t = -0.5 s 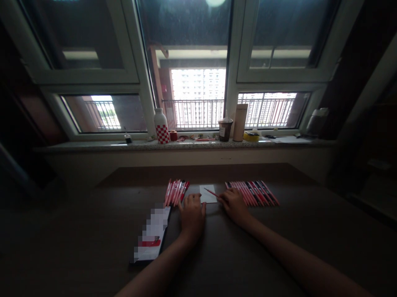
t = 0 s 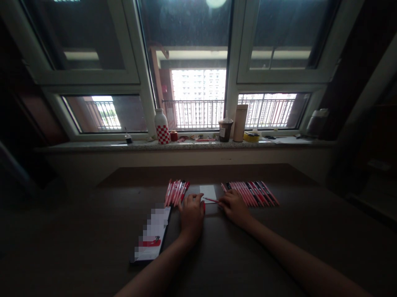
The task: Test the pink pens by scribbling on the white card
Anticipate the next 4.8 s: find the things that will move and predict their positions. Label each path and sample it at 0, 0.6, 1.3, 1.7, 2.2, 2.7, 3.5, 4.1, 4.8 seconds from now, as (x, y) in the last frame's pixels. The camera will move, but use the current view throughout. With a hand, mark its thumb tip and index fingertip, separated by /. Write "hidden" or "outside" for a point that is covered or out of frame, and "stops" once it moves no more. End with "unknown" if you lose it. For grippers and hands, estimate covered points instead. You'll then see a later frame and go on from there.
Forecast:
left hand: (201, 202)/(203, 194) (200, 200)/(202, 199) (202, 201)/(202, 200) (207, 206)/(206, 204) (206, 206)/(205, 203) (208, 207)/(206, 196) (206, 203)/(204, 194) (204, 201)/(206, 200) (204, 202)/(206, 199)

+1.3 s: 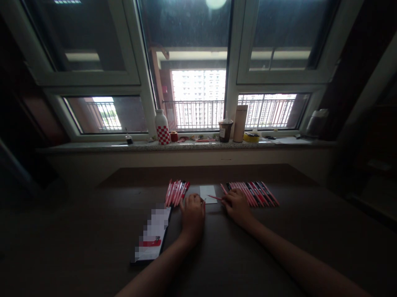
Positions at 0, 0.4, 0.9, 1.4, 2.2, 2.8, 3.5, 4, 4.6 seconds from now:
left hand: (203, 202)/(202, 200) (207, 206)/(206, 205) (206, 206)/(205, 204) (208, 208)/(206, 196) (206, 203)/(204, 194) (204, 201)/(207, 201) (205, 202)/(206, 199) (197, 202)/(198, 198) (200, 200)/(199, 198)
right hand: (223, 201)/(221, 201) (223, 200)/(221, 200) (223, 201)/(221, 200) (223, 200)/(221, 200) (223, 201)/(221, 200) (223, 202)/(219, 201) (224, 202)/(220, 200) (226, 200)/(222, 198) (229, 195)/(226, 194)

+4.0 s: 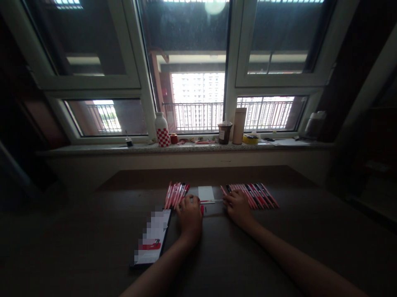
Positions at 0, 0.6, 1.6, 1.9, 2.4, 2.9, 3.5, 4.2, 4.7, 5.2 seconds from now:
pink pen: (213, 201) (222, 196) (222, 197) (222, 197) (218, 202) (215, 204) stops
left hand: (197, 204)/(198, 200) (200, 202)/(199, 200) (210, 209)/(207, 205) (210, 208)/(207, 206) (209, 204)/(206, 197) (209, 206)/(210, 203) (212, 208)/(214, 204) (206, 206)/(210, 207) stops
right hand: (226, 202)/(222, 200) (228, 197)/(226, 196) (227, 199)/(225, 197) (227, 199)/(225, 197) (224, 203)/(221, 201) (221, 206)/(217, 203) (219, 205)/(217, 204) stops

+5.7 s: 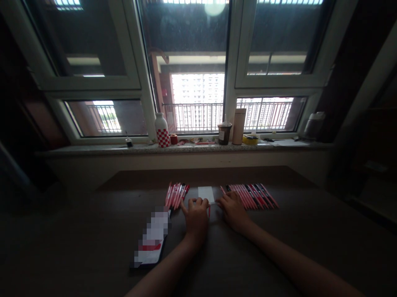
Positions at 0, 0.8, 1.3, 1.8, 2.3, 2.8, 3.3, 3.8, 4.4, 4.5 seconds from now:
left hand: (207, 205)/(208, 205) (205, 206)/(209, 206) (207, 205)/(209, 197) (206, 205)/(209, 199) (206, 205)/(207, 203) (208, 205)/(208, 200) (206, 205)/(207, 203) (207, 206)/(209, 202) stops

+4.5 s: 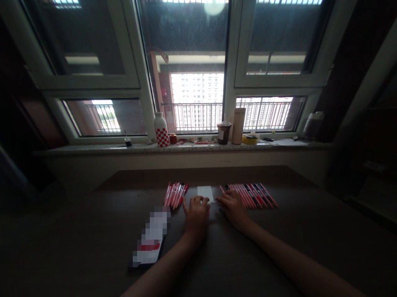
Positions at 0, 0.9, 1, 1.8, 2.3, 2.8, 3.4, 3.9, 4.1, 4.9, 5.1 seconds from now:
pink pen: (213, 202) (214, 202) (214, 201) (221, 197) (221, 197) (220, 197) (218, 202) stops
left hand: (207, 206)/(209, 201) (207, 206)/(209, 204) (207, 206)/(209, 202) (210, 207)/(211, 206) (213, 211)/(212, 207) (213, 211)/(211, 207) (216, 212)/(214, 204) (218, 213)/(215, 206) stops

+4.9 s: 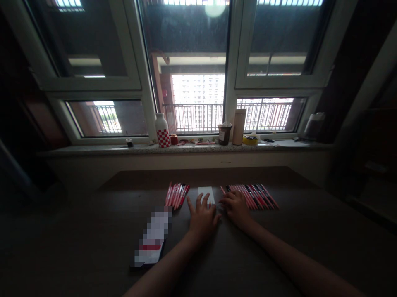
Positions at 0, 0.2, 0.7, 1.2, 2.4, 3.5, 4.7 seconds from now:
pink pen: (218, 205) (218, 205) (217, 206) (215, 206) (210, 203) stops
left hand: (220, 215)/(217, 207) (221, 215)/(218, 207) (218, 214)/(216, 207) (210, 206)/(212, 205) (208, 204)/(208, 203) stops

